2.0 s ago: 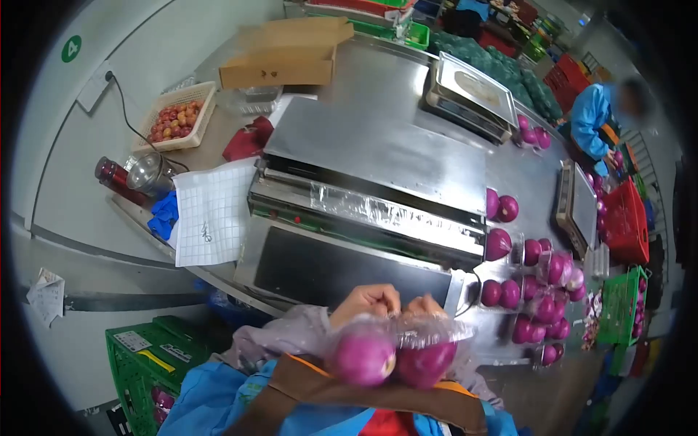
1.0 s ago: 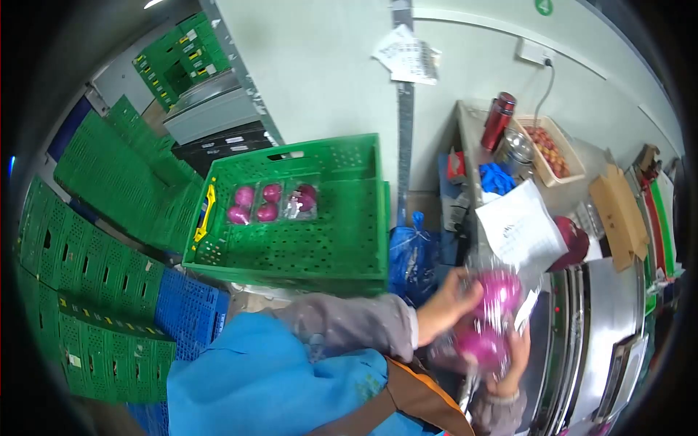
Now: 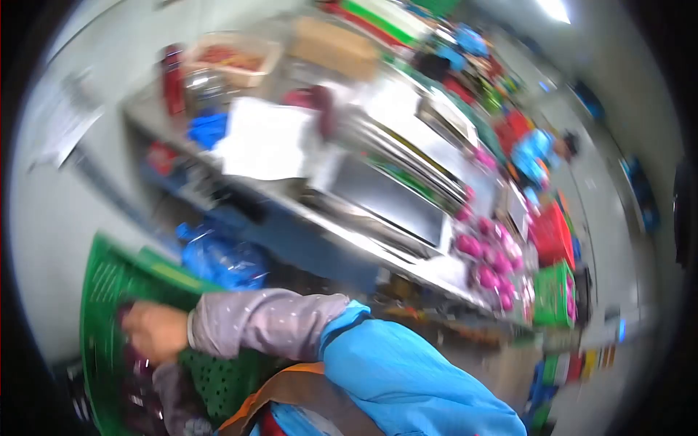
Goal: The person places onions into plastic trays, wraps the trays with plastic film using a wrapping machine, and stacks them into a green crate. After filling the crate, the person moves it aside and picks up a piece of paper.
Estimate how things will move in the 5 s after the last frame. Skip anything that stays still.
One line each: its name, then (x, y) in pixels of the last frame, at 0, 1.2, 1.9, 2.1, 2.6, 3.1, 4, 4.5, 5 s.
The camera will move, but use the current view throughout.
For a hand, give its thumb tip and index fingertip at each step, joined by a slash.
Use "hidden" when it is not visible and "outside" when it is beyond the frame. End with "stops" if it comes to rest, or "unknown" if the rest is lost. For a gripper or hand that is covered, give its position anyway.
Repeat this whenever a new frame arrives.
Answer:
clear tray of two red onions: (135, 340) hidden hidden hidden hidden hidden hidden hidden (158, 321)
clear tray of two red onions: hidden (500, 263) (435, 140) (424, 140) (429, 138) (429, 138) (413, 211) (417, 212) (429, 223)
clear plastic wrapping film: (403, 170) (403, 170) (403, 170) (403, 170) (409, 175) (420, 128) (409, 169) stops
left hand: (153, 320)/(143, 319) (490, 262)/(490, 244) (420, 126)/(421, 117) (406, 127)/(403, 122) (391, 139)/(400, 140) (417, 94)/(414, 94) (408, 180)/(385, 198) (380, 179)/(380, 188) (423, 190)/(420, 193)
right hand: (141, 331)/(137, 325) (511, 263)/(506, 265) (455, 146)/(451, 151) (445, 146)/(442, 151) (460, 187)/(458, 183) (464, 127)/(462, 123) (433, 203)/(436, 226) (452, 216)/(451, 224) (437, 215)/(429, 218)

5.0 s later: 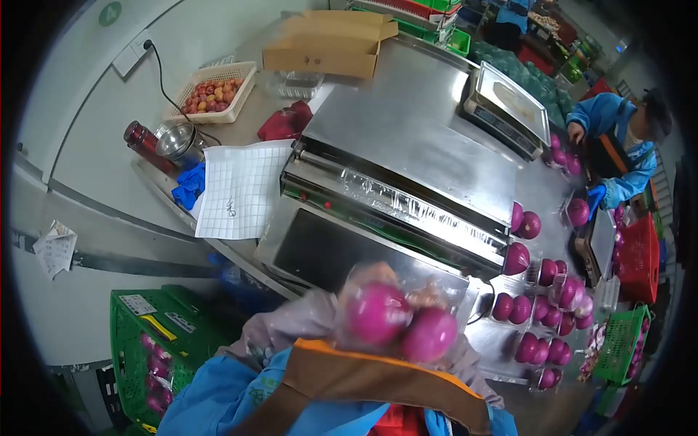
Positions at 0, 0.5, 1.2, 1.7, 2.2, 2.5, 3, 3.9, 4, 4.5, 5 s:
clear tray of two red onions: (156, 349) (156, 349) (144, 358) (169, 339) (146, 352) hidden hidden hidden hidden hidden hidden
clear tray of two red onions: (401, 322) (392, 380) (125, 359) (151, 326) (153, 338) stops
clear tray with a dark and a pale onion: (570, 292) (570, 292) (570, 292) (570, 292) (570, 292) (570, 292) (570, 292) (513, 197) (473, 160) (453, 146) (453, 146)
clear plastic wrapping film: (414, 209) (414, 209) (414, 209) (414, 209) (414, 209) (414, 209) (414, 209) (414, 209) (414, 209) (413, 211) (439, 167)
left hand: (386, 279)/(394, 275) (386, 366)/(407, 343) (134, 373)/(128, 363) (173, 357)/(147, 339) (168, 352)/(151, 335) (156, 339)/(150, 328) (554, 329)/(555, 291) (470, 190)/(483, 156) (427, 156)/(443, 127) (336, 169)/(364, 163) (327, 99)/(347, 123)
right hand: (422, 308)/(411, 310) (423, 419)/(360, 369) (114, 351)/(115, 333) (144, 323)/(147, 308) (144, 376)/(132, 365) (377, 358)/(381, 346) (567, 317)/(566, 314) (539, 226)/(532, 209) (503, 191)/(498, 177) (522, 254)/(511, 237) (590, 229)/(586, 235)

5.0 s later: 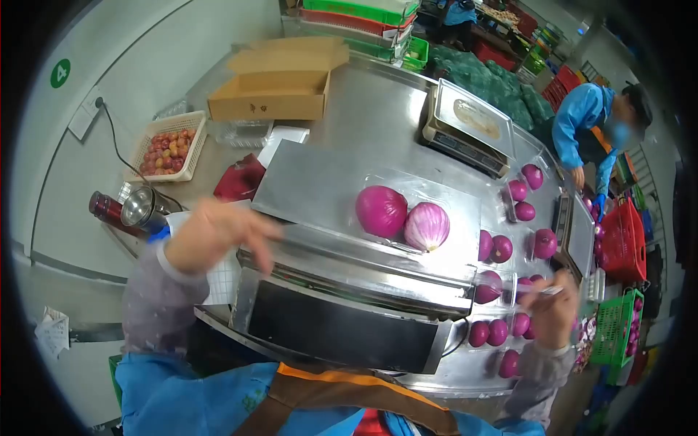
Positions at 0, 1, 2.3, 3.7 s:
clear tray with a dark and a pale onion: (402, 218) (364, 340) outside outside
clear plastic wrapping film: (382, 259) (372, 278) (378, 266) (378, 266)
left hand: (247, 229)/(277, 239) (339, 298)/(325, 313) (366, 395)/(397, 368) outside
right hand: (554, 288)/(551, 290) (407, 323)/(404, 324) (366, 419)/(354, 405) outside

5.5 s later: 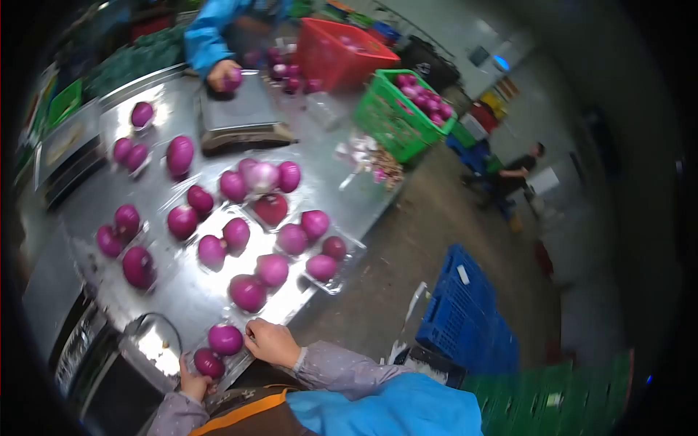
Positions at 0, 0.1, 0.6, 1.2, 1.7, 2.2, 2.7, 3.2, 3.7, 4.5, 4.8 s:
clear tray of two red onions: (217, 351) (218, 349) (153, 354) hidden hidden hidden hidden (123, 428) (124, 432) outside hidden
clear plastic wrapping film: (79, 349) (79, 349) (79, 349) (79, 349) (78, 358) (57, 299) (64, 342) (70, 362) stops
left hand: (208, 376)/(190, 353) (212, 383)/(184, 351) (145, 393)/(121, 338) unknown
right hand: (248, 342)/(251, 338) (254, 337)/(259, 332) (196, 336)/(190, 328) (52, 307)/(54, 298) (81, 335)/(79, 335) (42, 278)/(43, 267) unknown

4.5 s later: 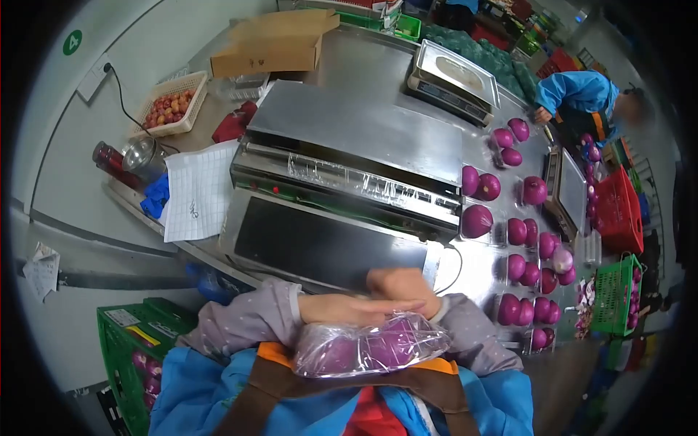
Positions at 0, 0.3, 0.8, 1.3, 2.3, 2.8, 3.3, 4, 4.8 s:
clear tray of two red onions: (371, 347) (369, 350) (328, 402) outside outside (152, 434) (198, 426) hidden hidden
left hand: (378, 320)/(413, 297) (386, 306)/(405, 303) (321, 376)/(361, 338) outside/(223, 409) outside/(149, 435) outside/(158, 435) outside (154, 424)/(153, 412) (473, 330)/(470, 306)
right hand: (370, 297)/(372, 283) (440, 351)/(431, 318) (389, 382)/(379, 355) outside (188, 423)/(191, 416) (128, 414)/(139, 418) (183, 416)/(191, 415) (163, 402)/(161, 395) (500, 336)/(507, 328)

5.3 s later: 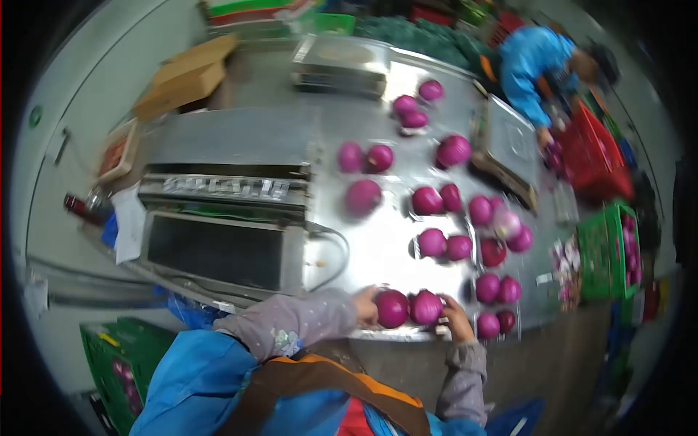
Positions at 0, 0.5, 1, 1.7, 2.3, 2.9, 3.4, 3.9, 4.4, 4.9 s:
clear tray of two red onions: (409, 308) (232, 134) (218, 133) (218, 133) (216, 151) (202, 258) (202, 263) (159, 296) (135, 316) (125, 318)
clear plastic wrapping film: (229, 187) (229, 187) (214, 187) (222, 96) (234, 151) (209, 185) stops
left hand: (372, 322)/(386, 283) (200, 143)/(220, 119) (148, 168)/(161, 160) (172, 82)/(183, 83) (200, 119)/(216, 147) (182, 241)/(180, 256) (165, 239)/(163, 245) (153, 265)/(169, 246) (140, 294)/(195, 290) (145, 308)/(184, 289)
right hand: (439, 313)/(436, 299) (267, 124)/(274, 133) (287, 176)/(273, 168) (290, 61)/(297, 57) (248, 123)/(254, 155) (243, 246)/(255, 269) (275, 248)/(276, 263) (186, 279)/(200, 289) (193, 274)/(202, 268) (151, 319)/(153, 304)

